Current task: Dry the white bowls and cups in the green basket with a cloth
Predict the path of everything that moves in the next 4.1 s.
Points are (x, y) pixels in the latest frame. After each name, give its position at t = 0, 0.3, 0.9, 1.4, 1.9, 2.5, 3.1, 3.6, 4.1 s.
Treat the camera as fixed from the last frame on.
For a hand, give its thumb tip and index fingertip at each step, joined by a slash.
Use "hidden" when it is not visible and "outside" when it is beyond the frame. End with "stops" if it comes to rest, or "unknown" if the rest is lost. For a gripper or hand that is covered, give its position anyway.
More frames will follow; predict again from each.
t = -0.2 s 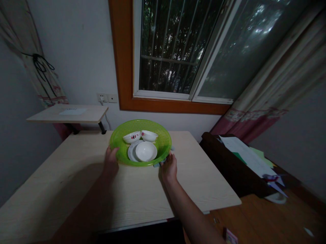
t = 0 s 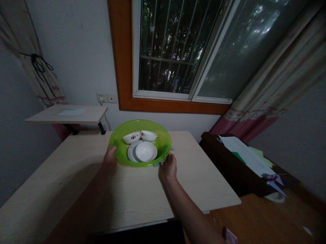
small grey-blue cloth: (164, 159) (165, 158) (164, 159) (163, 161) (163, 159) (163, 157) (163, 157) (164, 156) (155, 163)
left hand: (121, 145)/(120, 139) (127, 154)/(120, 148) (121, 147)/(118, 140) (128, 156)/(117, 150) (123, 149)/(119, 142) stops
right hand: (172, 154)/(167, 150) (170, 155)/(166, 150) (171, 154)/(166, 150) (168, 156)/(165, 151) (169, 154)/(165, 149) (170, 151)/(165, 146) (169, 151)/(164, 146) (170, 152)/(164, 146) (164, 161)/(160, 154)

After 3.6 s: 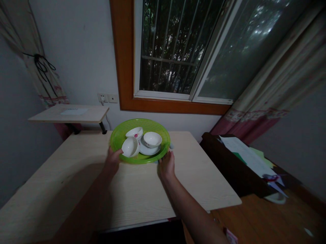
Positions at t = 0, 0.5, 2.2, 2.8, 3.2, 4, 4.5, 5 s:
small grey-blue cloth: (165, 156) (156, 163) (159, 160) (158, 161) (160, 158) (159, 161) (159, 161) (160, 159)
left hand: (126, 149)/(119, 140) (126, 149)/(119, 141) (131, 152)/(120, 145) (124, 146)/(120, 142) (124, 151)/(114, 144) (143, 168)/(144, 163) (141, 167)/(140, 164) (139, 166)/(142, 161)
right hand: (171, 151)/(165, 146) (165, 160)/(161, 153) (169, 155)/(165, 148) (165, 156)/(162, 150) (169, 153)/(165, 148) (168, 156)/(163, 149) (167, 157)/(163, 150) (171, 155)/(164, 148)

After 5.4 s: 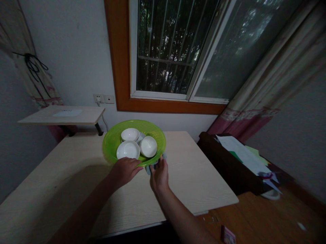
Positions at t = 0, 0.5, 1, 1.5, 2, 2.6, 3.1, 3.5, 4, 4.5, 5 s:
small grey-blue cloth: (155, 163) (159, 159) (155, 164) (157, 162) (156, 162) (154, 163) (157, 160) (157, 162) (159, 161) (171, 145) (155, 140)
left hand: (142, 168)/(141, 164) (132, 168)/(134, 164) (146, 166)/(146, 162) (132, 168)/(134, 165) (148, 166)/(151, 161) (142, 168)/(144, 164) (135, 168)/(138, 164) (146, 167)/(146, 163) (134, 154)/(137, 152) (116, 149)/(103, 140) (114, 150)/(108, 140)
right hand: (164, 159)/(159, 152) (168, 154)/(162, 148) (164, 159)/(159, 153) (167, 156)/(161, 150) (166, 158)/(160, 152) (162, 159)/(158, 153) (167, 155)/(161, 150) (165, 159)/(160, 155) (163, 157)/(164, 157) (173, 145)/(174, 142) (160, 143)/(157, 141)

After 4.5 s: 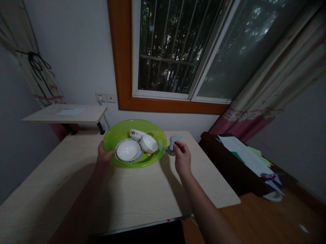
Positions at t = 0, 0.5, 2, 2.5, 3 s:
green plastic basket with white dishes: (134, 144) (135, 144) hidden hidden (140, 148)
small grey-blue cloth: (173, 144) (157, 139) (165, 143) (164, 141) (163, 140)
right hand: (175, 145)/(176, 142) (161, 142)/(158, 140) (162, 143)/(163, 145) unknown

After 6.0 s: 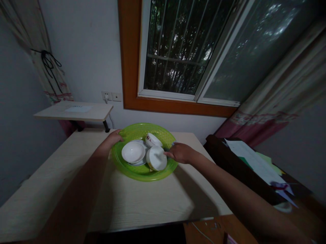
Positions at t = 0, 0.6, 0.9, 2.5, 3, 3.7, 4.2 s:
small grey-blue cloth: (172, 148) (159, 174) (144, 175) (122, 153) (141, 169) (139, 169) (138, 168)
left hand: (123, 141)/(126, 134) (123, 141)/(126, 134) (123, 141)/(126, 134) (126, 133)/(125, 133) stops
right hand: (163, 155)/(172, 159) (151, 169)/(157, 178) (140, 170)/(139, 179) (116, 144)/(110, 146) (136, 157)/(132, 173) unknown

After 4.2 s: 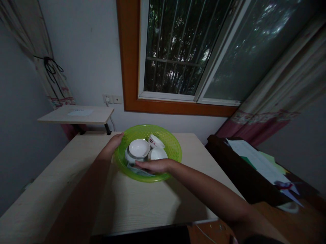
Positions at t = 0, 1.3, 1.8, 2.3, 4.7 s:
small grey-blue cloth: (140, 170) (175, 148) (169, 145) (175, 149) hidden
left hand: (128, 133)/(129, 136) (127, 141)/(127, 139) stops
right hand: (131, 161)/(127, 167) (165, 160)/(172, 159) (166, 154)/(168, 148) (164, 162)/(174, 163) (151, 173)/(160, 177)

